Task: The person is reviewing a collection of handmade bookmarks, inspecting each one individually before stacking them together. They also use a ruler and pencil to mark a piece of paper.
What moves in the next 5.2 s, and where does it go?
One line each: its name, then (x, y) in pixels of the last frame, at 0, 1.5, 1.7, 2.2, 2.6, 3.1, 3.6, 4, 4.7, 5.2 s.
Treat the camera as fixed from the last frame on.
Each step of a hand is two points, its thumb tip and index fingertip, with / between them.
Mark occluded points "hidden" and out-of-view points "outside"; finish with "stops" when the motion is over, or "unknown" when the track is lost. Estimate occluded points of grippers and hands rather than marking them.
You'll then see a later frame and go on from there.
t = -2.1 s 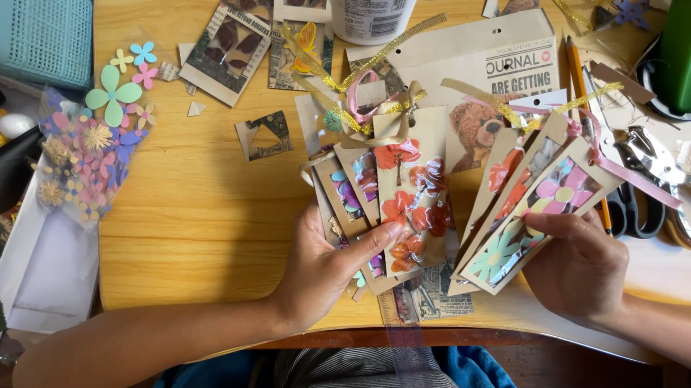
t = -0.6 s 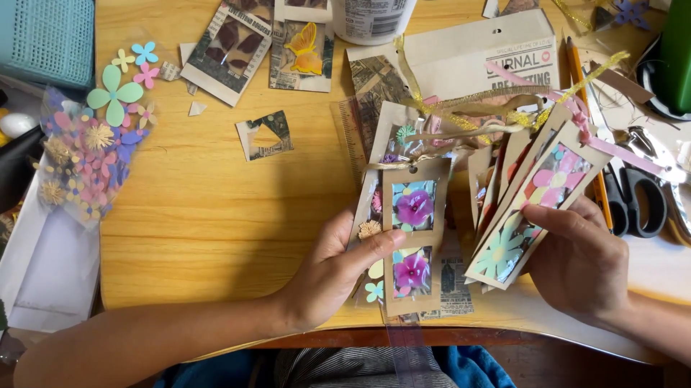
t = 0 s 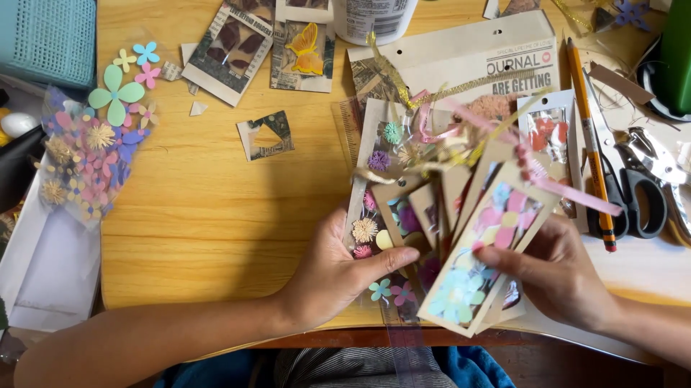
pastel paper flower bookmark with pink ribbon: (486, 250) (546, 216) (531, 216) (515, 220) (632, 155) (626, 161) (622, 159) (622, 160) (613, 163) (606, 169)
bookmark with small spiky flowers: (378, 189) (398, 175) (396, 174) (391, 178) (414, 198) (416, 200) (402, 208) (403, 216) (412, 236) (414, 236)
clear bookmark with paper flowers: (393, 275) (422, 240) (422, 237) (422, 258) (522, 216) (517, 225) (512, 223) (513, 224) (511, 220) (509, 227)
two-window purple flower bookmark: (410, 226) (506, 192) (491, 191) (460, 199) (604, 111) (588, 123) (584, 121) (583, 122) (586, 122) (576, 129)
left hand: (414, 251)/(410, 216) (409, 240)/(409, 204) (409, 243)/(409, 207) (407, 244)/(411, 227) (381, 219)/(405, 192) (390, 220)/(418, 201) (400, 245)/(402, 190) (384, 220)/(375, 234) (397, 234)/(419, 218) (391, 224)/(424, 213)
right hand: (488, 259)/(490, 246) (547, 224)/(542, 186) (538, 224)/(528, 220) (522, 221)/(517, 185) (638, 144)/(602, 82) (629, 155)/(605, 98) (626, 152)/(608, 94) (624, 153)/(602, 97) (619, 149)/(573, 112) (608, 155)/(572, 89)

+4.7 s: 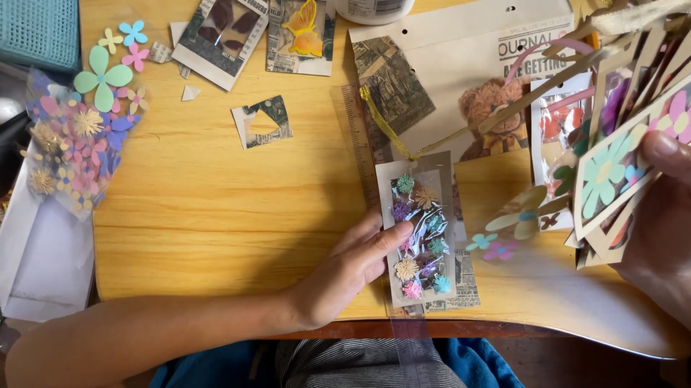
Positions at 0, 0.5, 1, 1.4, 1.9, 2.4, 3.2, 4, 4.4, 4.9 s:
pastel paper flower bookmark with pink ribbon: (639, 153) (633, 159) (527, 227) (520, 217) (527, 210) (586, 150) (526, 200) (551, 181) (528, 192) (539, 191)
bookmark with small spiky flowers: (419, 230) (420, 230) (414, 254) (408, 256) (405, 243) (393, 241) (371, 220) (354, 204) (353, 204) hidden
clear bookmark with paper flowers: (524, 213) (522, 221) (434, 285) (430, 279) (424, 260) (420, 238) (394, 226) (369, 280) (364, 277) hidden
two-window purple flower bookmark: (610, 108) (600, 116) (458, 223) (448, 209) (463, 197) (543, 108) (462, 189) (407, 237) (399, 239) (391, 242)
two-window red flower bookmark: hidden hidden hidden hidden hidden hidden hidden (467, 194) (475, 176) (460, 196)
left hand: (403, 228)/(425, 210) (397, 217)/(431, 205) (412, 250)/(446, 229) (390, 221)/(430, 225) (425, 272)/(428, 238) (422, 256)/(422, 258) (411, 239)/(369, 261) (397, 226)/(418, 223) (391, 214)/(415, 197) (367, 186)/(441, 212)
right hand: (647, 138)/(595, 97) (637, 145)/(596, 72) (528, 236)/(529, 195) (519, 228)/(511, 212) (529, 215)/(525, 179) (591, 147)/(584, 140) (530, 201)/(522, 185) (551, 185)/(546, 164) (529, 194)/(520, 155) (535, 190)/(520, 146)

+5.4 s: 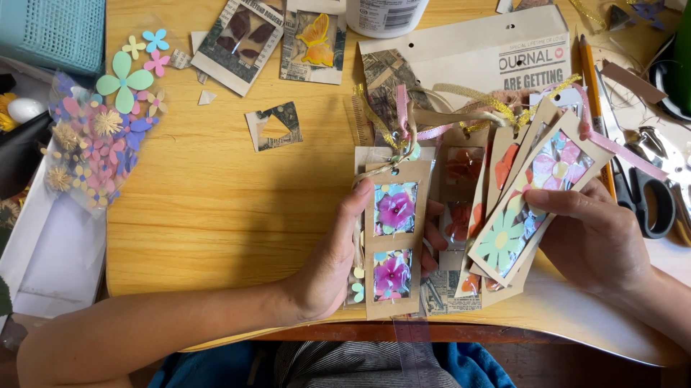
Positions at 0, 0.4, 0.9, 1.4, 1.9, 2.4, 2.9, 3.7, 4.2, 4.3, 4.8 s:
pastel paper flower bookmark with pink ribbon: (537, 199) (536, 199) (537, 200) (537, 199) (509, 229) (527, 209) (555, 193) (565, 180) stops
two-window purple flower bookmark: (394, 240) (394, 240) (394, 241) (395, 241) (396, 245) (389, 237) (382, 232) (342, 205) stops
bookmark with orange pressed flower sprigs: hidden hidden hidden hidden (426, 242) (424, 232) (445, 225) (398, 175) stops
bookmark with three red flowers: (502, 178) (502, 178) (500, 178) (500, 178) (464, 210) (462, 222) (516, 216) (527, 163) (522, 163) stops
left hand: (368, 180)/(443, 212) (369, 179)/(444, 213) (371, 181)/(434, 192) (370, 178)/(430, 189) (413, 243)/(430, 235) (408, 238)/(420, 225) (413, 245)/(419, 222) (381, 208)/(371, 165) (382, 207)/(374, 172) stops
right hand: (533, 196)/(515, 151) (532, 196)/(513, 153) (533, 197)/(513, 157) (532, 196)/(512, 155) (507, 235)/(514, 229) (518, 214)/(510, 193) (556, 201)/(546, 175) (571, 180)/(596, 198) (564, 179)/(594, 200) (563, 179)/(592, 197) (564, 181)/(565, 181)

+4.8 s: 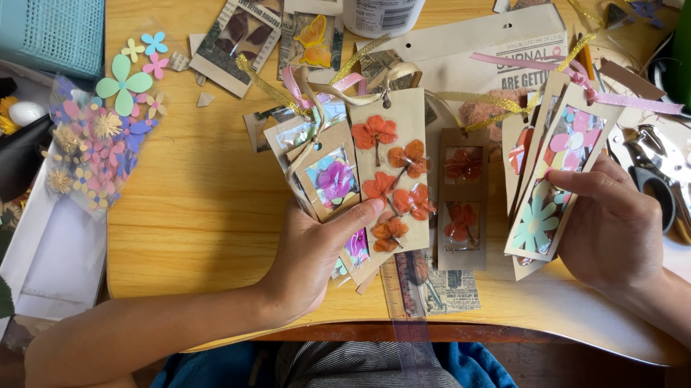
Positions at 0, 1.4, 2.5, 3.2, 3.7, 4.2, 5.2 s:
pastel paper flower bookmark with pink ribbon: (560, 175) (559, 175) (559, 176) (558, 176) (557, 176) (557, 176) (519, 212)
two-window purple flower bookmark: (342, 205) (344, 207) (345, 207) (346, 207) (346, 207) (345, 207) (374, 231)
bookmark with orange pressed flower sprigs: (393, 176) (398, 180) (401, 180) (400, 180) (401, 180) (401, 180) (421, 224)
bookmark with three red flowers: (518, 162) (515, 164) (515, 164) (514, 164) (514, 164) (514, 164) (468, 199)
left hand: (378, 205)/(374, 171) (381, 207)/(373, 170) (369, 203)/(364, 193) (372, 209)/(373, 189) (374, 207)/(375, 178) (380, 205)/(374, 171) (410, 252)/(408, 234)
right hand: (563, 179)/(564, 179) (564, 180)/(561, 178) (564, 180)/(564, 180) (562, 177)/(563, 178) (564, 179)/(556, 173) (562, 178)/(564, 181) (515, 223)/(514, 182)

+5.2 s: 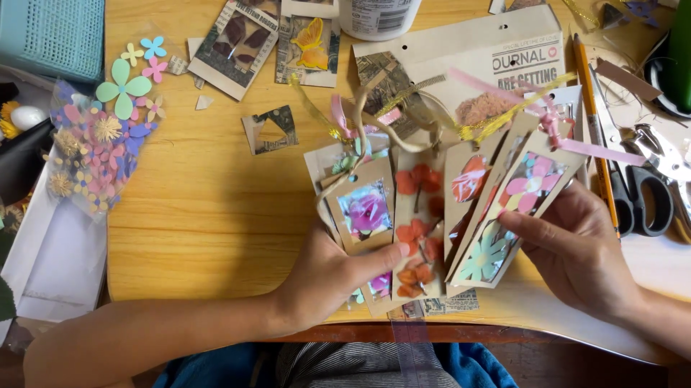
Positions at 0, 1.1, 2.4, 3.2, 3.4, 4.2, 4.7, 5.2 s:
pastel paper flower bookmark with pink ribbon: (515, 212) (545, 202) (504, 218) (490, 221) (484, 227) (461, 242) (453, 221) (432, 241)
two-window purple flower bookmark: (370, 232) (358, 221) (351, 214) (354, 214) (355, 214) (373, 231) (360, 221) (370, 228)
bookmark with orange pressed flower sprigs: (417, 224) (380, 253) (378, 227) (378, 227) (379, 227) (394, 245) (382, 228) hidden
bookmark with three red flowers: (464, 199) (418, 216) hidden hidden hidden hidden hidden hidden
window bookmark with orange and white petals: hidden (514, 205) (428, 207) (429, 208) (429, 210) (434, 210) (417, 199) hidden
left hand: (406, 252)/(404, 235) (402, 235)/(403, 226) (402, 234)/(363, 244) (403, 233)/(394, 229) (403, 236)/(402, 232) (421, 265)/(424, 227) (411, 245)/(405, 210) (421, 265)/(424, 217)
right hand: (512, 223)/(509, 182) (556, 199)/(570, 210) (523, 207)/(511, 184) (508, 214)/(505, 200) (500, 220)/(504, 206) (483, 246)/(479, 218) (497, 222)/(483, 221) (481, 244)/(472, 233)

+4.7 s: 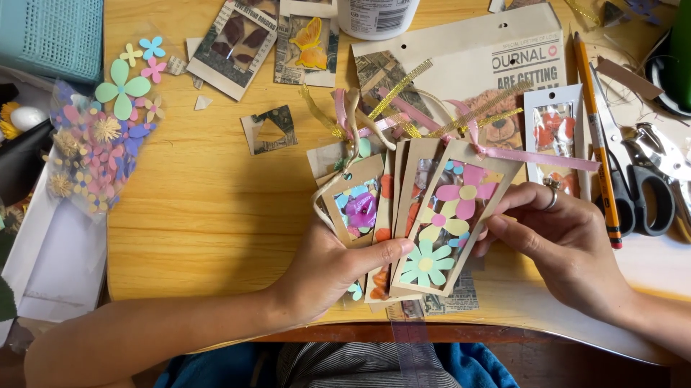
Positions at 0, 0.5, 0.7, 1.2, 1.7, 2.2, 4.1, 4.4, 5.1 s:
pastel paper flower bookmark with pink ribbon: (453, 221) (432, 241) (420, 255) (394, 226) (371, 223) (392, 258) hidden hidden hidden
two-window purple flower bookmark: (360, 221) (369, 228) (375, 232) hidden hidden hidden hidden hidden hidden
two-window red flower bookmark: (462, 195) (462, 195) (462, 195) (462, 195) (462, 189) (461, 252) outside stops
left hand: (411, 245)/(405, 210) (421, 265)/(424, 217) (423, 271)/(437, 238) (401, 244)/(431, 217) (371, 196)/(419, 218) (409, 254)/(421, 246) (16, 193)/(5, 154) (358, 282)/(366, 266) (367, 237)/(380, 227)
right hand: (498, 222)/(484, 221) (482, 244)/(472, 233) (472, 265)/(463, 250) (458, 264)/(460, 228) (461, 261)/(449, 235) (459, 315)/(473, 320) (583, 233)/(575, 204) (551, 154)/(550, 124) (590, 144)/(563, 117)

